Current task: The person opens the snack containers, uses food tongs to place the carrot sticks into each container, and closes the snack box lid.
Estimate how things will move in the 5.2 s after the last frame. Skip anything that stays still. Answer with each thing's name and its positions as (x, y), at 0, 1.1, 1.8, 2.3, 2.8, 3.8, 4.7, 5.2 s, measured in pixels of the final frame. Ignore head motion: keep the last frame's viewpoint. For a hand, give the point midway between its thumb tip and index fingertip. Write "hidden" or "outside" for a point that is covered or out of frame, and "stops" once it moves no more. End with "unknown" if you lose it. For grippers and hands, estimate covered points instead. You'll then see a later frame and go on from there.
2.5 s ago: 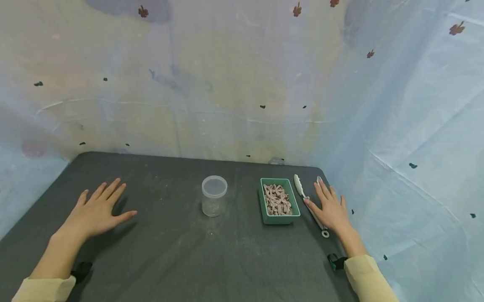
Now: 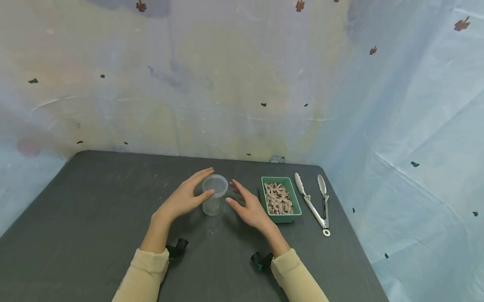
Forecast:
right hand: (226, 189) (215, 191) stops

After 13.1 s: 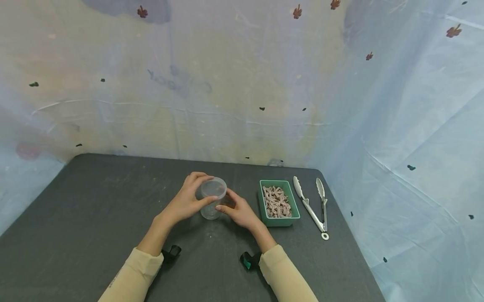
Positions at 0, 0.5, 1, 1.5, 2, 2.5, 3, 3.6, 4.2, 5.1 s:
clear round plastic lid: (213, 187) (214, 187) (214, 187) (214, 186) (212, 183) (200, 180) (185, 181) (181, 194) (178, 201) (175, 206)
left hand: (212, 189) (212, 188) (212, 189) (212, 187) (209, 184) (197, 181) (184, 181) (180, 193) (178, 202) (174, 204)

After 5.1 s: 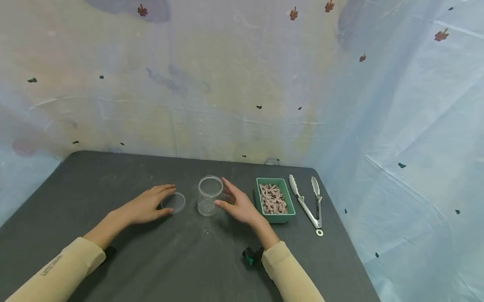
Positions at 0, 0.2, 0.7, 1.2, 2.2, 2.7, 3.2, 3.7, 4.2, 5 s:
metal food tongs: (310, 205) (310, 205) (310, 205) (310, 205) (310, 205) (311, 204) (315, 205) (316, 202) (322, 197) (314, 190)
left hand: (172, 200) (174, 196) (188, 184) (200, 184) (207, 189) stops
right hand: (216, 190) (220, 185) (261, 170) (304, 177) (308, 200) (310, 199) (315, 200) (314, 196) (321, 190) (311, 188)

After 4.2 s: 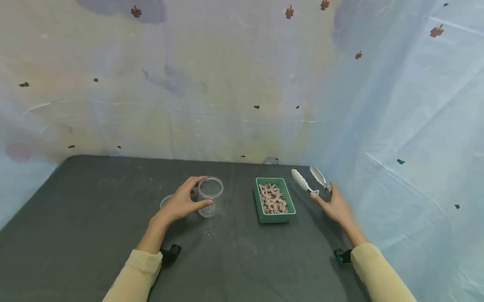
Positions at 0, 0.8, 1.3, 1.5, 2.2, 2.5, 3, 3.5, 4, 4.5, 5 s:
metal food tongs: (322, 195) (315, 189) (305, 192) (303, 192) (297, 188) (297, 190) (299, 188) (302, 191) (306, 193) (308, 192) (308, 189)
small bunch of pinkish snack sticks: hidden hidden hidden hidden hidden hidden hidden (268, 194) (266, 190) (267, 183) (267, 178)
right hand: (321, 188) (311, 187) (300, 191) (295, 190) (288, 189) (288, 192) (290, 191) (294, 193) (298, 194) (302, 194) (302, 191)

